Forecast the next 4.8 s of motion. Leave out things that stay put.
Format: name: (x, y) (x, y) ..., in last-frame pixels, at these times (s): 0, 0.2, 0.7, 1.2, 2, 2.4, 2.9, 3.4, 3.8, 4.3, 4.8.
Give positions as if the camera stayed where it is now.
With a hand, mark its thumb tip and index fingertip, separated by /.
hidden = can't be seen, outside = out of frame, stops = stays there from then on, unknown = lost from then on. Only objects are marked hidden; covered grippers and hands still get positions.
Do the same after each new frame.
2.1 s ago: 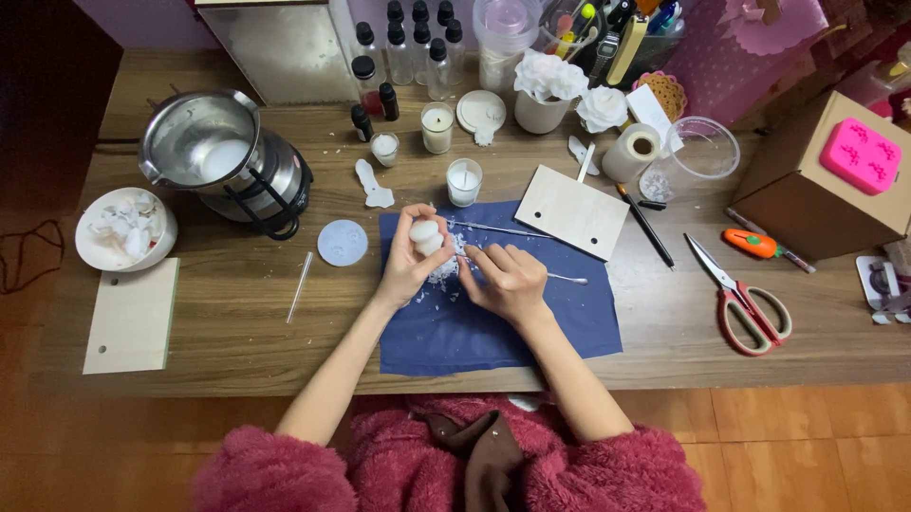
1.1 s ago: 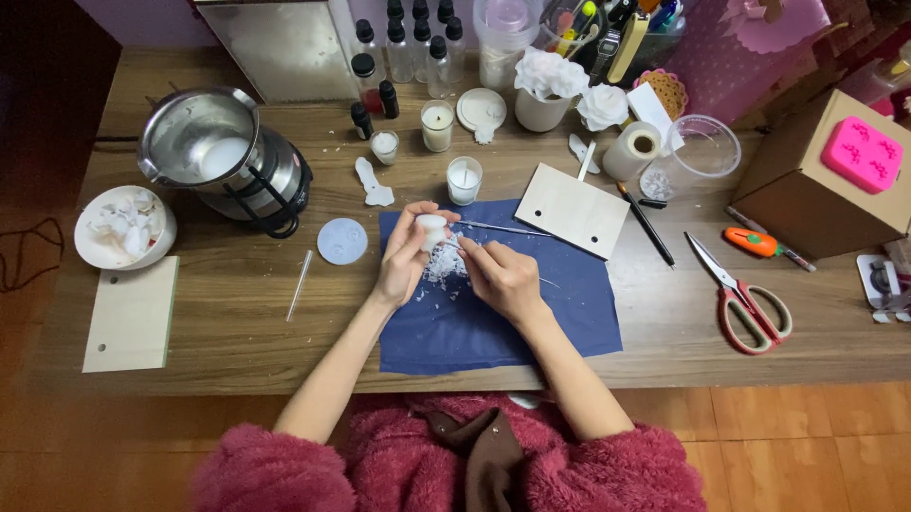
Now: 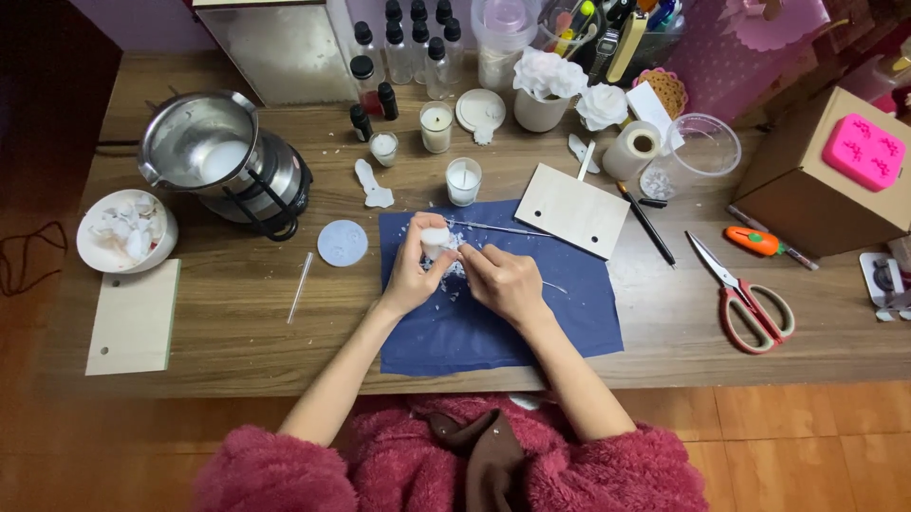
left hand: (457, 249)/(443, 230) (456, 249)/(440, 231) (454, 247)/(438, 231) (455, 246)/(436, 239) (414, 224)/(434, 212) (457, 248)/(439, 221) (461, 251)/(439, 228) stops

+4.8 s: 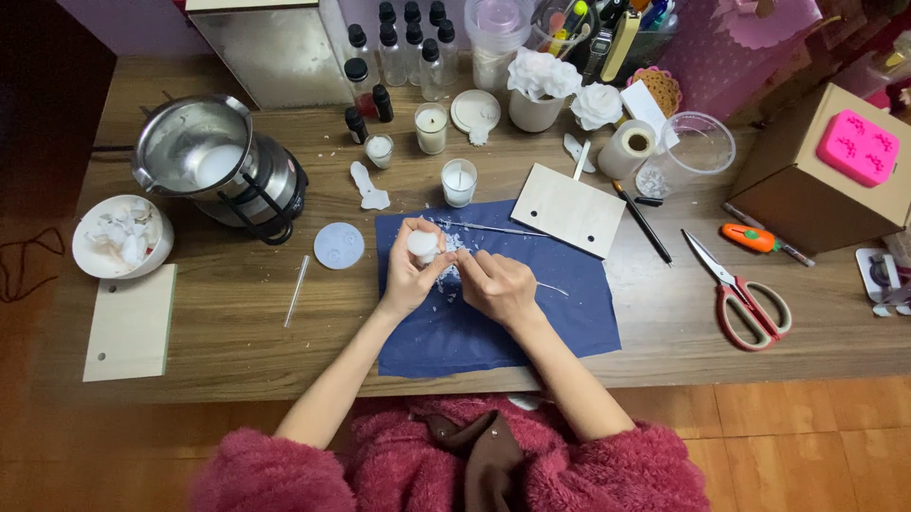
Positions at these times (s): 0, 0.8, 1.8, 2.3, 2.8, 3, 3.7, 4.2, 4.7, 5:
small white wax candle piece: (423, 246) (427, 241) (430, 234) (445, 246) (447, 250) (449, 248) (443, 244) (423, 220) (425, 228) (431, 232)
left hand: (455, 250)/(433, 233) (451, 251)/(436, 225) (433, 251)/(431, 215) (448, 256)/(457, 229) (452, 256)/(463, 240) (452, 255)/(460, 234) (447, 254)/(449, 226) (414, 225)/(424, 199) (443, 254)/(424, 210) (451, 250)/(433, 207)

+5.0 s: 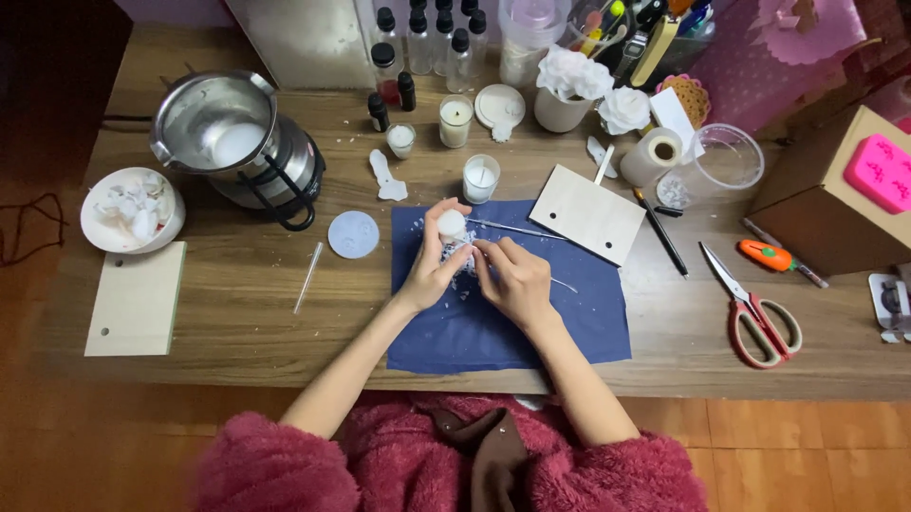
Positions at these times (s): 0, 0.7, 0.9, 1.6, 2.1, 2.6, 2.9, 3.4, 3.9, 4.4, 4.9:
small white wax candle piece: (451, 228) (449, 230) (448, 230) (442, 236) (441, 233) (447, 233) (445, 234) (443, 235) (441, 236) stops
left hand: (470, 248)/(455, 202) (469, 242)/(455, 206) (468, 242)/(455, 210) (468, 242)/(450, 221) (470, 240)/(452, 217) (468, 246)/(454, 213) (468, 244)/(453, 215) (467, 242)/(451, 218) stops

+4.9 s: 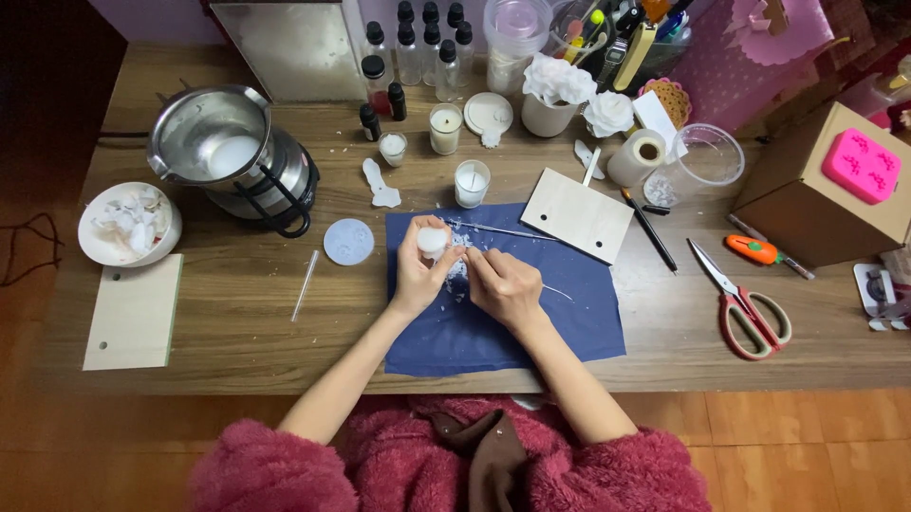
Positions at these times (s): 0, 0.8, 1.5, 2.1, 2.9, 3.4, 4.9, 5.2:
small white wax candle piece: (431, 243) (430, 240) (445, 227) (440, 233) (435, 239) (438, 238) (452, 236) (450, 235)
left hand: (463, 245)/(442, 227) (463, 243)/(443, 226) (452, 235)/(446, 199) (463, 245)/(445, 207) (464, 244)/(445, 222) (465, 247)/(447, 219) (459, 249)/(460, 217) (456, 244)/(453, 208)
right hand: (479, 252)/(474, 260) (479, 251)/(475, 260) (481, 243)/(479, 245) (474, 252)/(470, 254) (479, 251)/(473, 257) (476, 255)/(470, 258) (486, 249)/(468, 242) (489, 248)/(470, 240)

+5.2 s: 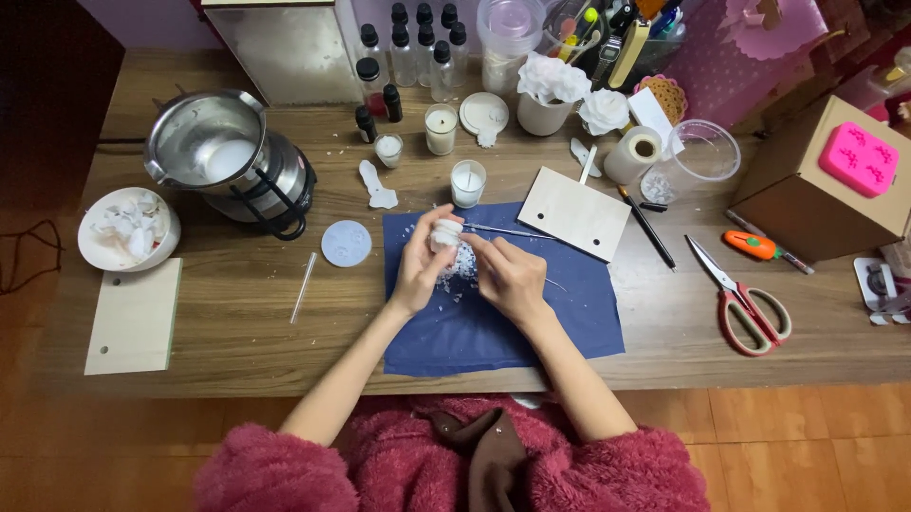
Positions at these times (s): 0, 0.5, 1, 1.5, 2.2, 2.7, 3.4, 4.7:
left hand: (452, 244)/(449, 208) (431, 226)/(442, 215) (444, 238)/(444, 212) (449, 237)/(447, 205) (453, 240)/(449, 209) (451, 243)/(448, 213) stops

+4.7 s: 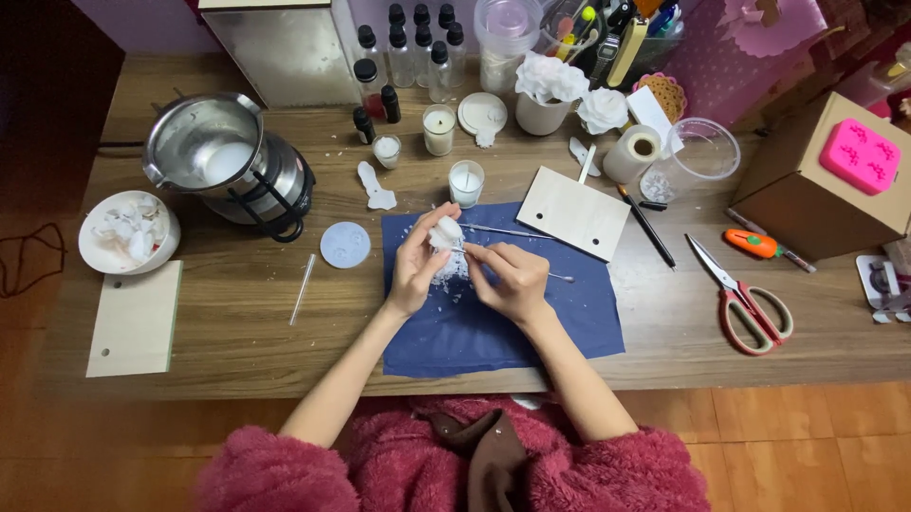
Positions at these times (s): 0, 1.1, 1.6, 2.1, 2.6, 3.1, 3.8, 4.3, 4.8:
left hand: (449, 249)/(450, 206) (427, 230)/(436, 196) (447, 235)/(445, 199) (453, 237)/(449, 202) (456, 241)/(449, 208) (447, 238)/(442, 207) (459, 246)/(439, 212) stops
right hand: (471, 254)/(465, 251) (472, 245)/(465, 244) (479, 242)/(465, 231) (487, 247)/(458, 234) (489, 251)/(460, 238) (489, 247)/(467, 232) (479, 245)/(466, 239) (479, 247)/(465, 241) (478, 250)/(462, 247)

